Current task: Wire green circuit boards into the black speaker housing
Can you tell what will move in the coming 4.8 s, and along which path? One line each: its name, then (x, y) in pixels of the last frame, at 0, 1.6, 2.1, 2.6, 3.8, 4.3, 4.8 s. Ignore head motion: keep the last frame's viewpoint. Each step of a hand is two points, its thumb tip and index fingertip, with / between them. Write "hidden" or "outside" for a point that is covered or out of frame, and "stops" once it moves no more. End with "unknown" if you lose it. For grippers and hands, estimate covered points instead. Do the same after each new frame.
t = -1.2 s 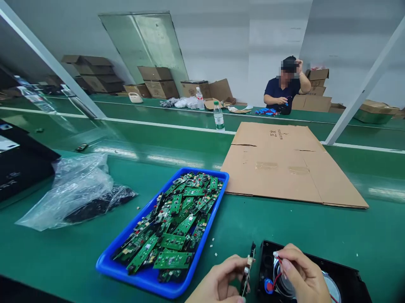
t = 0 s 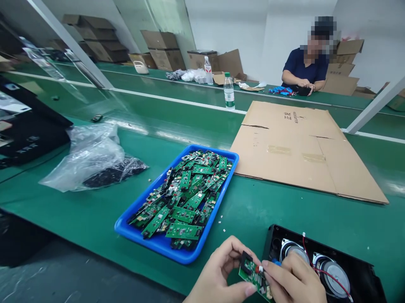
green circuit board: (256, 276) hidden hidden (307, 281) (310, 297) (307, 286) (304, 275)
black speaker housing: (321, 271) (312, 272) (324, 275) stops

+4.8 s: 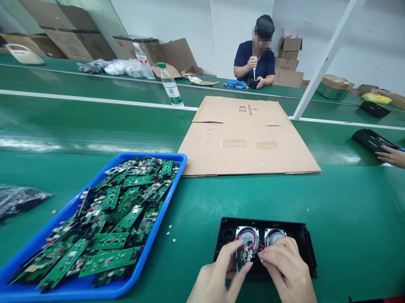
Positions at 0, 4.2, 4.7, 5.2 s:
green circuit board: hidden hidden (153, 266) (177, 261)
left hand: (248, 267)/(246, 244) (72, 224)/(96, 207) (121, 247)/(152, 232) (170, 242)/(183, 221)

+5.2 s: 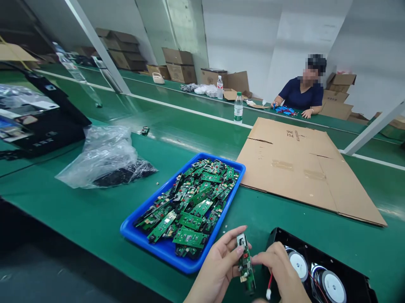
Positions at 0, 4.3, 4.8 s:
green circuit board: (246, 264) hidden (305, 276)

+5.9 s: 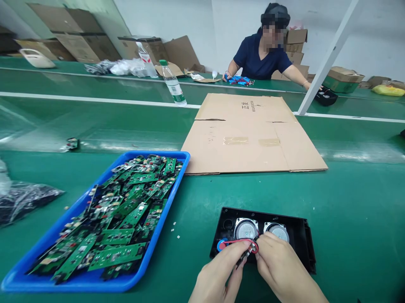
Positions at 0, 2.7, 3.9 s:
right hand: (258, 249)/(258, 265) (273, 241)/(267, 243) (262, 243)/(257, 250)

